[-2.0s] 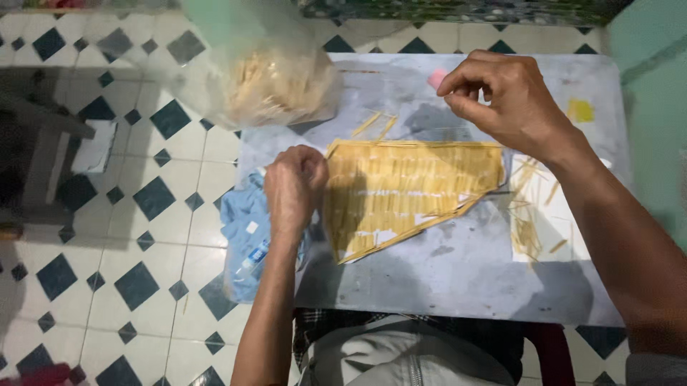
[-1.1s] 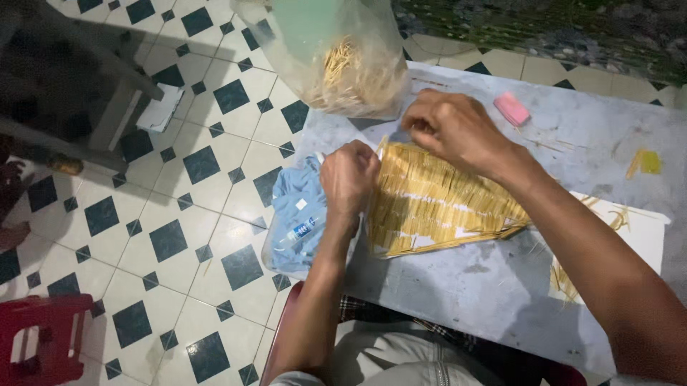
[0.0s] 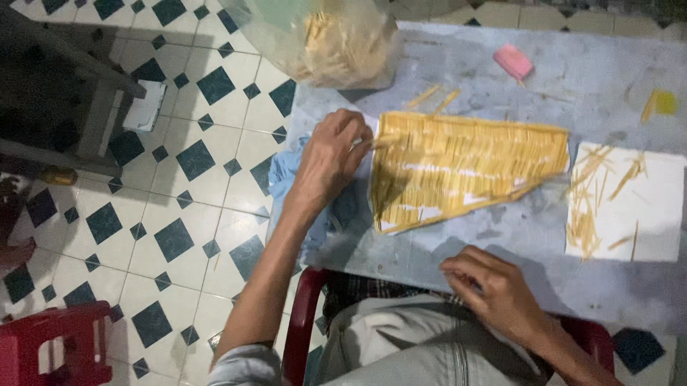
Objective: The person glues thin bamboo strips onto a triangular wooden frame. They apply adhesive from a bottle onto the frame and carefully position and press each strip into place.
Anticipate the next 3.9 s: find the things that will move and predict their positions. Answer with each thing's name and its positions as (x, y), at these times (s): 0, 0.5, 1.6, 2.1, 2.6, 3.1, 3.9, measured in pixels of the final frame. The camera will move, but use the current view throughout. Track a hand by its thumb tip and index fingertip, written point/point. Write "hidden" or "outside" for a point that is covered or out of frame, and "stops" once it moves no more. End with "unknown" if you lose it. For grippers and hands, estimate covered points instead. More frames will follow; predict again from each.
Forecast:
thin bamboo strip: (388, 140) (388, 195) stops
left hand: (373, 140)/(367, 137) (387, 233)/(383, 234) (409, 232)/(404, 234) (470, 221)/(468, 227) (431, 221)/(434, 230) (377, 228)/(382, 231) (396, 230)/(398, 233)
right hand: (446, 276)/(443, 272) (463, 261)/(455, 258) (458, 257)/(456, 254) (512, 242)/(512, 237) (510, 242)/(507, 242) (468, 244)/(464, 244) (445, 233)/(442, 235)

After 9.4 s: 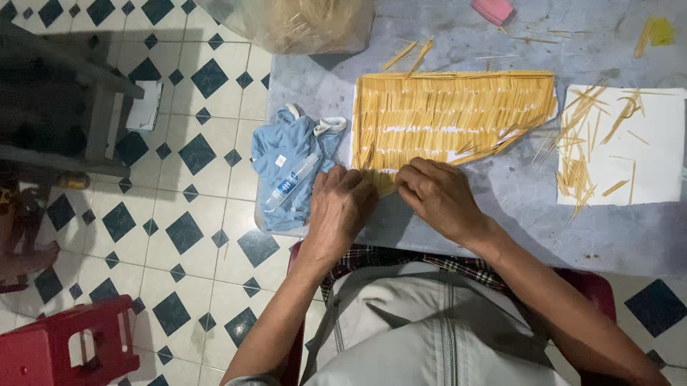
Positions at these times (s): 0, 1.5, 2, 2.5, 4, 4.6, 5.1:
left hand: (372, 192)/(369, 199) (362, 194)/(362, 196) (362, 197)/(360, 197) (366, 190)/(366, 193) (376, 180)/(376, 185) (311, 188)/(306, 173) (283, 202)/(272, 183)
right hand: (399, 185)/(399, 186) (399, 187)/(403, 192) (394, 185)/(398, 190) (396, 185)/(396, 187) (401, 184)/(398, 181) (438, 181)/(427, 172) (301, 207)/(286, 186)

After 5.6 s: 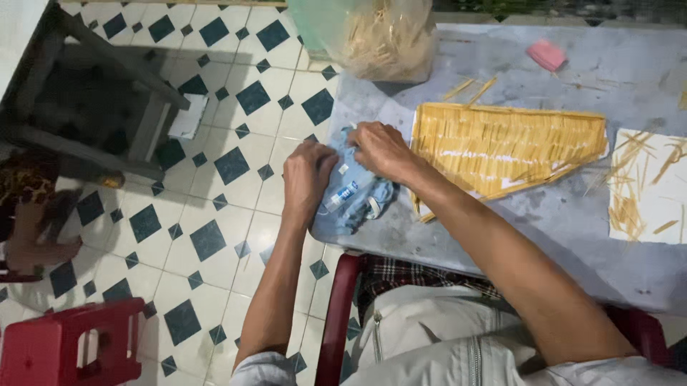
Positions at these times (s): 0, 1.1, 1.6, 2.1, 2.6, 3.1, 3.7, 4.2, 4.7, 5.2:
small clear glue bottle: (343, 195) (343, 195) (351, 179) (364, 126) (387, 97) (390, 100) (395, 105) stops
left hand: (338, 158)/(337, 152) (340, 159)/(326, 144) (349, 199)/(344, 180) (375, 138)/(361, 123) (393, 109)/(386, 99) (397, 109)/(387, 90) (393, 122)/(386, 92) (364, 149)/(362, 131) (417, 200)/(426, 195) (432, 228)/(440, 227)
right hand: (359, 154)/(353, 147) (359, 144)/(376, 151) (396, 137)/(386, 126) (553, 155)/(537, 162) outside (645, 226)/(649, 222) (647, 222)/(648, 231) (640, 215)/(651, 206) (624, 211)/(636, 214) (629, 213)/(630, 217)

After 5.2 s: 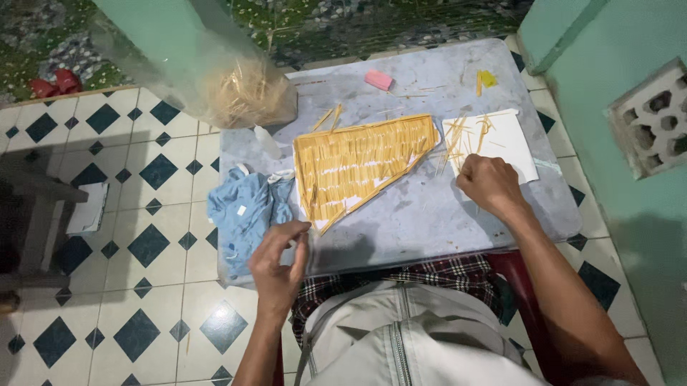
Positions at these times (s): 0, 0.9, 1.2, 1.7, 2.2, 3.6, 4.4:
thin bamboo strip: hidden (470, 183) (470, 192) (384, 214) (327, 222) stops
left hand: (305, 233)/(308, 229) (469, 193)/(466, 184) (464, 196)/(470, 191) (331, 245)/(326, 237) (317, 241)/(300, 240) (311, 232)/(303, 237) (312, 232)/(307, 236)
right hand: (464, 177)/(467, 181) (476, 179)/(476, 176) (473, 192)/(473, 183) (388, 212)/(387, 209) (338, 208)/(339, 206) (345, 209)/(344, 207) (350, 203)/(349, 200)

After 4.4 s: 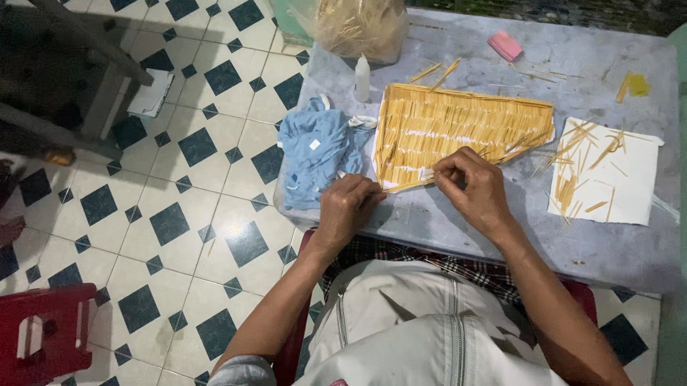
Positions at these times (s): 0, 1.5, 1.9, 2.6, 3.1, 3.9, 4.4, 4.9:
left hand: (381, 192)/(376, 194) (385, 193)/(380, 195) (387, 192)/(380, 195) (387, 192)/(384, 194) (386, 191)/(384, 194) (385, 192)/(383, 194) (390, 194)/(391, 181) (390, 197)/(393, 182)
right hand: (434, 176)/(435, 172) (430, 181)/(430, 176) (442, 185)/(443, 182) (433, 180)/(433, 178) (431, 181)/(429, 181) (424, 187)/(425, 186) (424, 183)/(422, 183) (425, 195)/(425, 192)

